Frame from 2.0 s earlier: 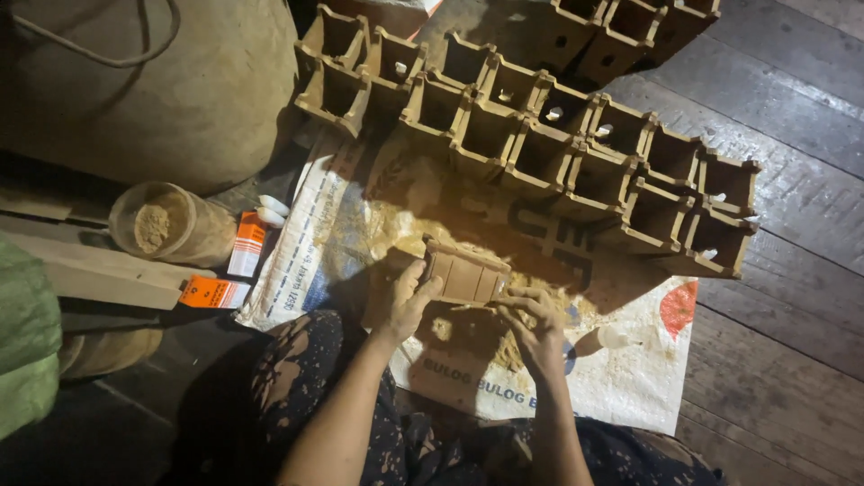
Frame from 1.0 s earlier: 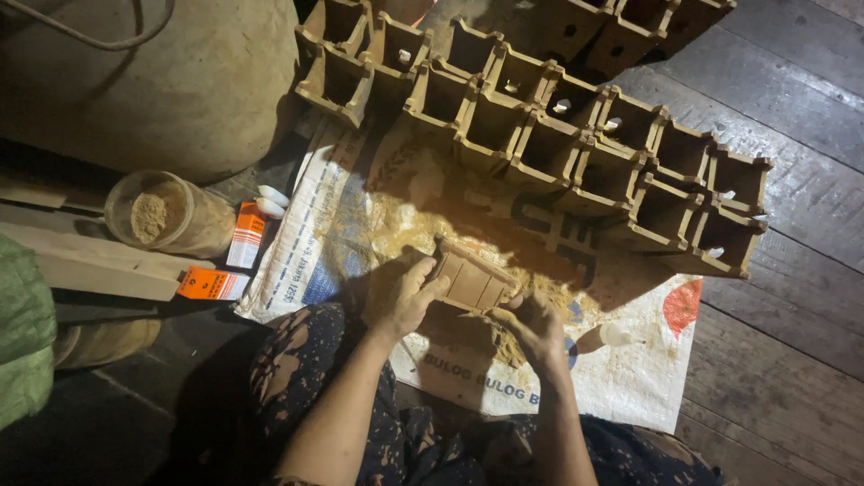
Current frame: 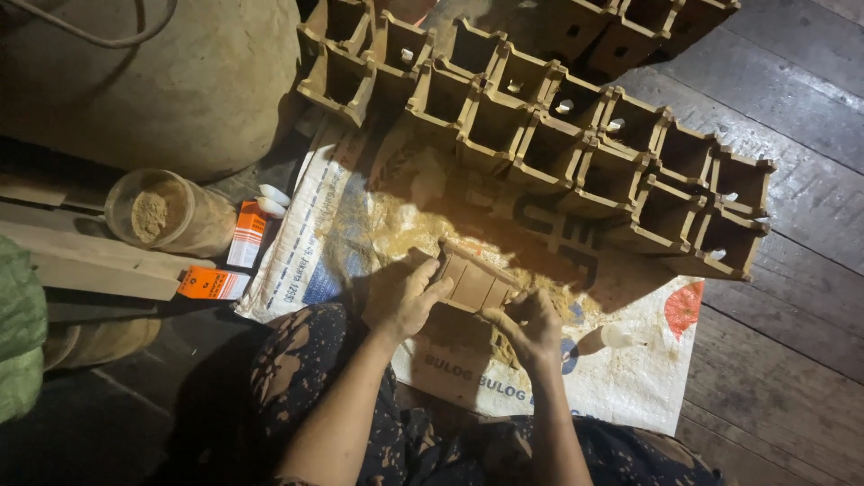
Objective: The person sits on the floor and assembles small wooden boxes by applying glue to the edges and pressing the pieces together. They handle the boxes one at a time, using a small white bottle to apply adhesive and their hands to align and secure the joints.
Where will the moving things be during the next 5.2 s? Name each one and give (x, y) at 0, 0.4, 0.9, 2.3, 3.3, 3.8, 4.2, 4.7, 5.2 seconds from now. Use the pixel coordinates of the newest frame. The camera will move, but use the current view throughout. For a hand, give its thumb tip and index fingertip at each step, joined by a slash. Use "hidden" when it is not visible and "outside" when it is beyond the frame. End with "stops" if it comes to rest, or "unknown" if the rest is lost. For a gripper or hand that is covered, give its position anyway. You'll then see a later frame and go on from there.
small grooved wooden box: (477, 282) (477, 281) (478, 285) (478, 277) (481, 281) (483, 285) (459, 260) (473, 272) (470, 268)
left hand: (450, 281)/(444, 270) (450, 279)/(442, 266) (451, 282)/(448, 278) (448, 279)/(448, 275) (452, 281)/(455, 278) (460, 273)/(458, 280) (434, 251)/(445, 255) (442, 260)/(448, 262) (445, 276)/(437, 287)
right hand: (492, 316)/(518, 304) (495, 315)/(518, 304) (488, 302)/(511, 300) (493, 305)/(517, 301) (481, 308)/(521, 296) (510, 292)/(538, 287) (544, 315)/(544, 294) (512, 305)/(514, 305) (454, 313)/(457, 294)

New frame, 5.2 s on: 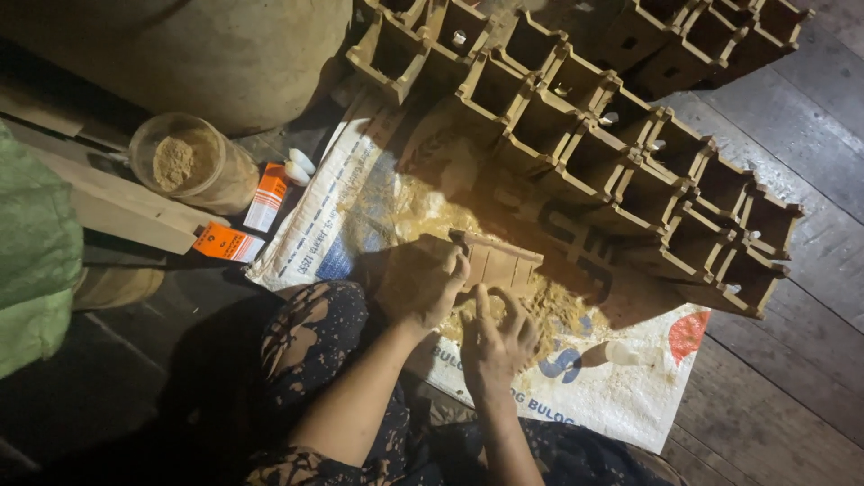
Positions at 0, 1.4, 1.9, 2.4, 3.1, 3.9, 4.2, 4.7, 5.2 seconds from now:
small grooved wooden box: (495, 266) (506, 276) (507, 274) (502, 268) (509, 281) (506, 275) (506, 275) (507, 280) (499, 271)
left hand: (470, 270)/(457, 279) (486, 270)/(473, 288) (471, 263)/(471, 287) (427, 247)/(431, 242) (455, 255)/(453, 274) (454, 253)/(464, 264) (448, 251)/(472, 251) (466, 261)/(466, 261) (413, 250)/(419, 249)
right hand: (470, 308)/(477, 290) (488, 299)/(487, 297) (465, 312)/(473, 292) (522, 316)/(525, 313) (487, 295)/(486, 298) (474, 315)/(488, 292) (485, 319)/(505, 297) (462, 321)/(477, 300) (532, 330)/(536, 319)

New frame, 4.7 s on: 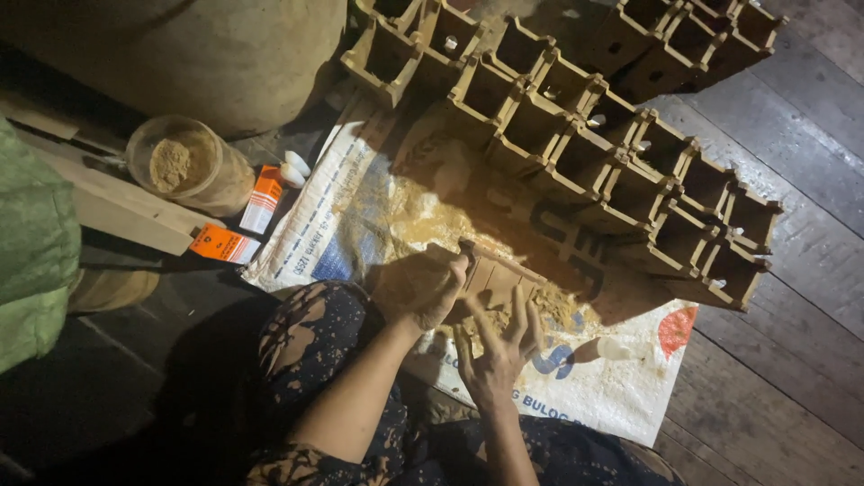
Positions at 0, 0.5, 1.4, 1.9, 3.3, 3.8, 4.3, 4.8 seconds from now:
left hand: (459, 261)/(458, 261) (406, 251)/(412, 250) (415, 260)/(435, 253) (448, 256)/(444, 274) (460, 261)/(443, 287) (456, 253)/(450, 286) (432, 250)/(445, 286) (419, 242)/(443, 278)
right hand: (455, 321)/(470, 299) (524, 329)/(528, 318) (491, 304)/(496, 305) (468, 317)/(481, 299) (523, 322)/(525, 317) (525, 321)/(527, 322) (497, 315)/(544, 294) (500, 312)/(554, 288)

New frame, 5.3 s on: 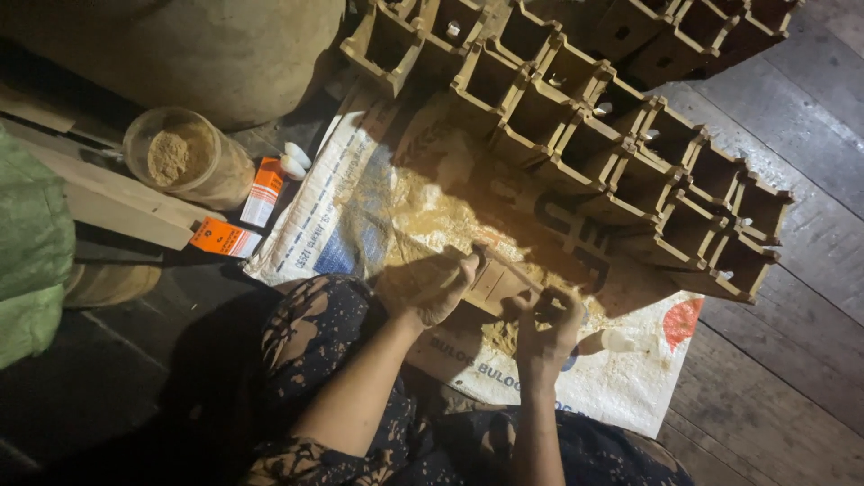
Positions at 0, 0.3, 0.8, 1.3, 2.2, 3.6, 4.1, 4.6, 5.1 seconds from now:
left hand: (414, 234)/(436, 264) (439, 238)/(463, 233) (448, 240)/(475, 238) (453, 249)/(485, 252) (456, 250)/(491, 263) (481, 270)/(485, 270) (479, 268)/(484, 265) (475, 264)/(480, 256) (464, 258)/(471, 248)
right hand: (515, 296)/(553, 287) (546, 320)/(548, 312) (536, 312)/(537, 312) (492, 310)/(525, 291) (551, 317)/(551, 316) (510, 311)/(539, 309) (502, 307)/(543, 299) (503, 310)/(549, 297) (618, 337)/(642, 359)

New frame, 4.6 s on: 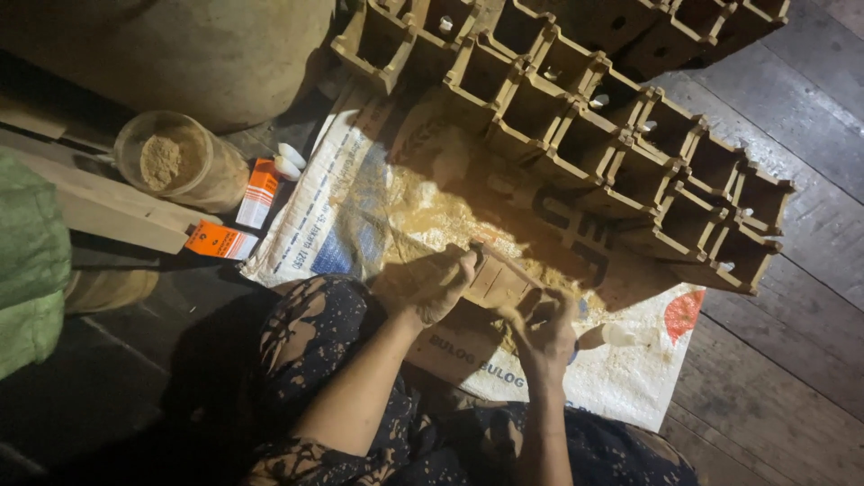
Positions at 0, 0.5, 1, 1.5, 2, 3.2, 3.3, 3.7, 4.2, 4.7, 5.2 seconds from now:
small grooved wooden box: (502, 285) (502, 274) (498, 271) (496, 260) stops
small white glue bottle: (618, 333) (624, 341) (627, 342) (506, 316) (484, 313) (473, 315) (473, 315) (473, 315) (475, 316) (478, 318) (488, 318)
left hand: (471, 260)/(477, 253) (460, 255)/(468, 244) (455, 251)/(466, 240) (456, 244)/(470, 254) (458, 244)/(457, 269) (453, 244)/(460, 246) (461, 247)/(457, 269) (460, 245)/(482, 247) (451, 242)/(463, 237) (452, 243)/(464, 238) (451, 242)/(470, 237)
right hand: (501, 306)/(547, 292) (618, 330)/(643, 352) (621, 331)/(619, 338) (497, 323)/(512, 311) (481, 320)/(493, 303) (472, 317)/(479, 304) (472, 317)/(479, 304) (473, 316)/(478, 304) (472, 317)/(481, 305) (476, 317)/(486, 307) (485, 317)/(495, 308)

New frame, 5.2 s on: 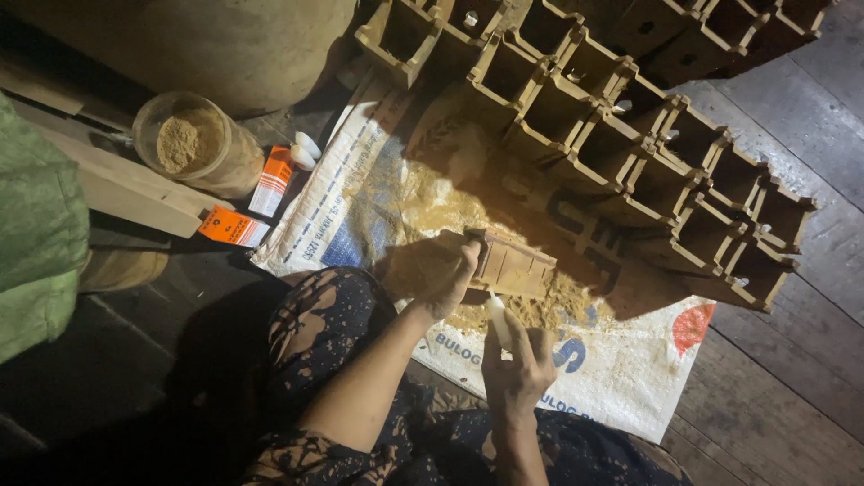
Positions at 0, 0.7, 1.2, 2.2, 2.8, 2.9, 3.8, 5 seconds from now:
small grooved wooden box: (510, 266) (511, 264) (510, 264) (510, 266) (509, 268) (511, 270) (498, 235) (491, 306)
small white glue bottle: (499, 321) (515, 323) (524, 325) (542, 330) (566, 328) (574, 329) (652, 368) hidden
left hand: (468, 244)/(484, 239) (473, 248)/(481, 255) (469, 246)/(504, 245) (464, 247)/(487, 235) (458, 240)/(455, 258) (482, 252)/(478, 275) (473, 273)/(482, 247) (461, 335)/(457, 298)
right hand: (494, 320)/(506, 312) (508, 320)/(521, 314) (519, 319)/(530, 315) (538, 322)/(548, 320) (564, 325)/(579, 325) (571, 331)/(586, 328) (645, 360)/(655, 365) (588, 373)/(556, 345)

